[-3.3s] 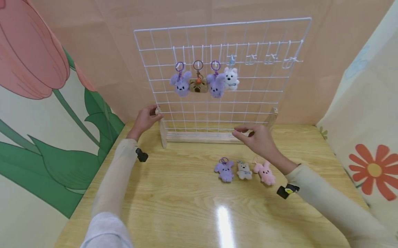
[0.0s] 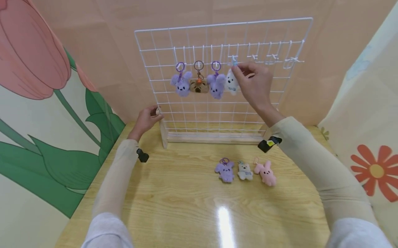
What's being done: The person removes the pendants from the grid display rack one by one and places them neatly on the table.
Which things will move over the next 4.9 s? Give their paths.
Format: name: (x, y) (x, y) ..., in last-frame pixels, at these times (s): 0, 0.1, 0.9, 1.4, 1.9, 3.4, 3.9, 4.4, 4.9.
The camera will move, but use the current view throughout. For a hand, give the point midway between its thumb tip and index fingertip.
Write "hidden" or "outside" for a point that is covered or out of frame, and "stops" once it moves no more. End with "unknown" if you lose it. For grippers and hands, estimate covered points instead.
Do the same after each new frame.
white bear plush keychain: (231, 81) (232, 82) (228, 98) (220, 116) (214, 129) (206, 171) stops
right hand: (241, 66) (242, 66) (237, 84) (229, 105) (221, 121) (213, 163) (213, 166) (214, 162) (214, 162)

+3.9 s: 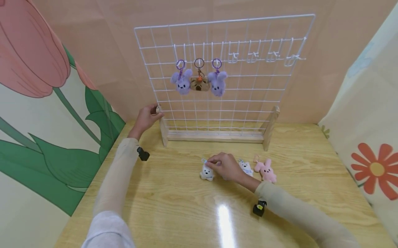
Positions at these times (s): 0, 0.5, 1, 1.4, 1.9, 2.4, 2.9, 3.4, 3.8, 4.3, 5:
right hand: (213, 164) (215, 161) (214, 161) (216, 155) (217, 139) (225, 113) (232, 83) (229, 71) (224, 69) (225, 68) (228, 67)

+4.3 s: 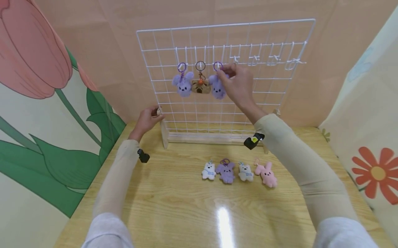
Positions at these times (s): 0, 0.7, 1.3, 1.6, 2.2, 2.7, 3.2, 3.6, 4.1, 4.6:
purple bunny plush keychain: (217, 87) (218, 88) (217, 91) (216, 97) (210, 114) (203, 130) (197, 143) (193, 155) (192, 167) (191, 176)
right hand: (226, 71) (229, 70) (228, 72) (227, 78) (220, 99) (212, 117) (203, 132) (200, 145) (199, 159) (198, 166)

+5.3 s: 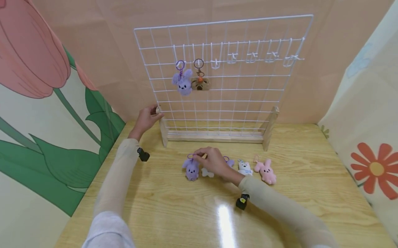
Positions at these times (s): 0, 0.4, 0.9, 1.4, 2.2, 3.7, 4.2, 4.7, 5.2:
right hand: (200, 157) (200, 156) (201, 157) (201, 157) (202, 135) (209, 70) (208, 65) stops

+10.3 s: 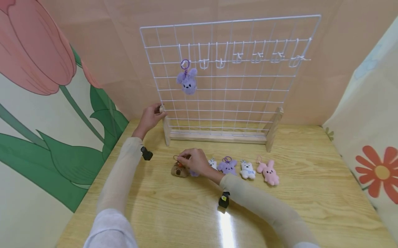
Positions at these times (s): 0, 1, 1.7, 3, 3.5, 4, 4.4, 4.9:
right hand: (185, 159) (189, 157) (188, 140) (197, 82) (198, 69) (196, 67) (195, 65) (195, 64)

